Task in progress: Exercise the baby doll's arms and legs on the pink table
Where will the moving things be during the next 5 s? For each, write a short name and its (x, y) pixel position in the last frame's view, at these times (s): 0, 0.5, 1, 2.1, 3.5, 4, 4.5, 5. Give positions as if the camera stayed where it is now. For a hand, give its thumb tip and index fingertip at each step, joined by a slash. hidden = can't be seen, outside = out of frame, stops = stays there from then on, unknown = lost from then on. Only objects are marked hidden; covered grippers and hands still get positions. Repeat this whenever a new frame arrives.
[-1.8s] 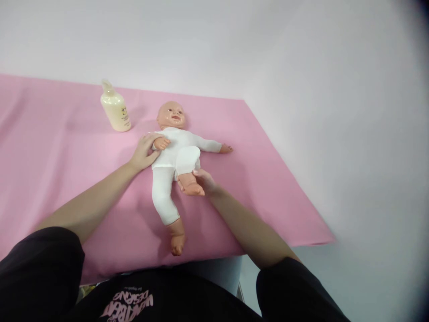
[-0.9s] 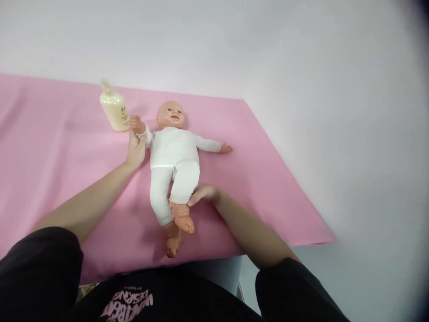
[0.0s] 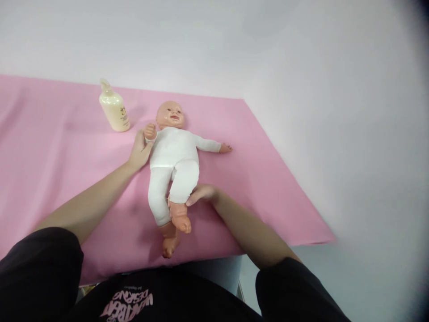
left hand: (154, 140)/(152, 132) (157, 143)/(155, 131) (163, 149)/(168, 139) (151, 139)/(149, 127) (139, 131)/(131, 118) (160, 148)/(161, 135) (162, 149)/(165, 137) (140, 136)/(150, 129)
right hand: (187, 207)/(171, 206) (186, 206)/(172, 205) (189, 178)/(175, 184) (189, 196)/(175, 201) (195, 208)/(178, 215) (202, 200)/(183, 209) (195, 158)/(181, 172) (207, 214)/(182, 212)

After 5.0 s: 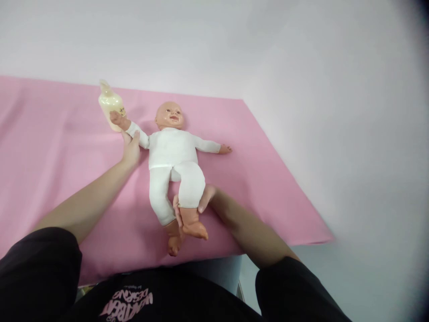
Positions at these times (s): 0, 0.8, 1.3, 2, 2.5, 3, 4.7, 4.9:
left hand: (140, 136)/(149, 129) (161, 151)/(165, 139) (151, 140)/(147, 126) (158, 147)/(158, 135) (161, 149)/(163, 138) unknown
right hand: (206, 214)/(181, 212) (193, 155)/(182, 168) (196, 185)/(176, 189) (198, 173)/(181, 182) (195, 170)/(180, 182) (202, 217)/(178, 215) (196, 181)/(178, 187) (196, 174)/(178, 183)

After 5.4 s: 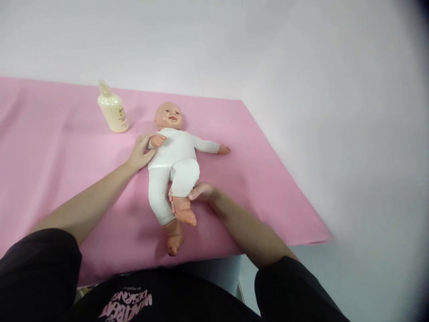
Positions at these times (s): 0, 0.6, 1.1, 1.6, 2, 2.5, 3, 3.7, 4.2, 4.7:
left hand: (158, 148)/(159, 138) (158, 147)/(159, 137) (158, 147)/(159, 137) (158, 147)/(159, 137) (159, 147)/(159, 137) (158, 147)/(159, 137) (161, 151)/(163, 140) (150, 140)/(146, 128) (153, 141)/(150, 132) (157, 144)/(154, 133)
right hand: (190, 198)/(171, 201) (188, 199)/(170, 201) (187, 199)/(171, 200) (188, 199)/(169, 200) (188, 199)/(169, 201) (189, 176)/(174, 183) (186, 163)/(177, 174) (184, 206)/(173, 207) (183, 209)/(173, 208) (184, 197)/(171, 199)

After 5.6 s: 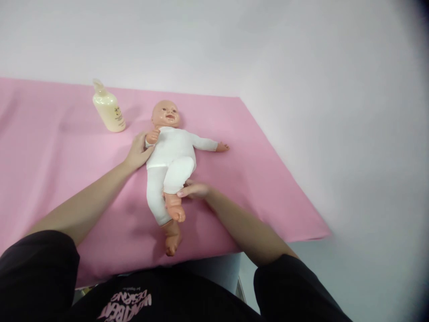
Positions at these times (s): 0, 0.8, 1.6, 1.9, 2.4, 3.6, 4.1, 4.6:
right hand: (177, 196)/(167, 196) (174, 197)/(164, 196) (174, 199)/(163, 195) (174, 199)/(163, 196) (175, 198)/(165, 195) (178, 164)/(171, 177) (182, 202)/(170, 202) (182, 195)/(167, 198)

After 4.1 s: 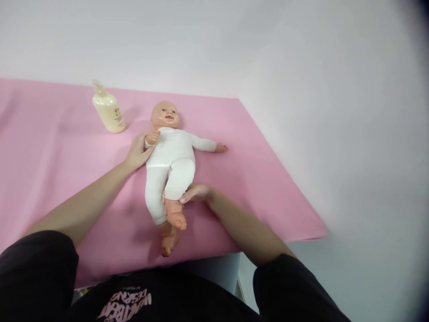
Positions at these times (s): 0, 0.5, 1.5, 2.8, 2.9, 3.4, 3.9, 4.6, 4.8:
right hand: (181, 202)/(169, 203) (181, 195)/(167, 199) (174, 197)/(167, 196) (184, 161)/(175, 171) (183, 161)/(174, 171) (178, 178)/(168, 187) (178, 194)/(168, 197) (174, 196)/(168, 197) (175, 196)/(168, 197)

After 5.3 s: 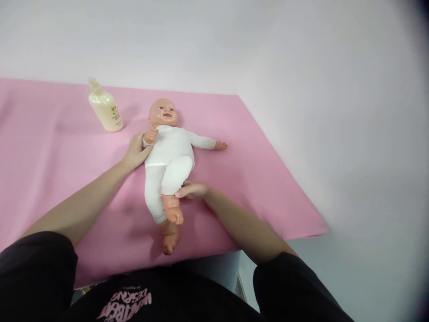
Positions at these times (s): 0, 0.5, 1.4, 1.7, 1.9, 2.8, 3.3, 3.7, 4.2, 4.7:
left hand: (155, 144)/(152, 134) (155, 144)/(152, 133) (154, 144)/(152, 133) (155, 144)/(152, 134) (154, 145)/(152, 133) (155, 144)/(152, 134) (154, 145)/(152, 133) (155, 145)/(153, 134) (158, 152)/(162, 142) (139, 131)/(132, 123)
right hand: (173, 196)/(166, 196) (172, 196)/(167, 197) (172, 197)/(166, 196) (172, 196)/(166, 196) (172, 197)/(165, 196) (172, 197)/(166, 196) (173, 197)/(164, 197) (172, 181)/(167, 189) (183, 155)/(174, 167) (176, 192)/(169, 199)

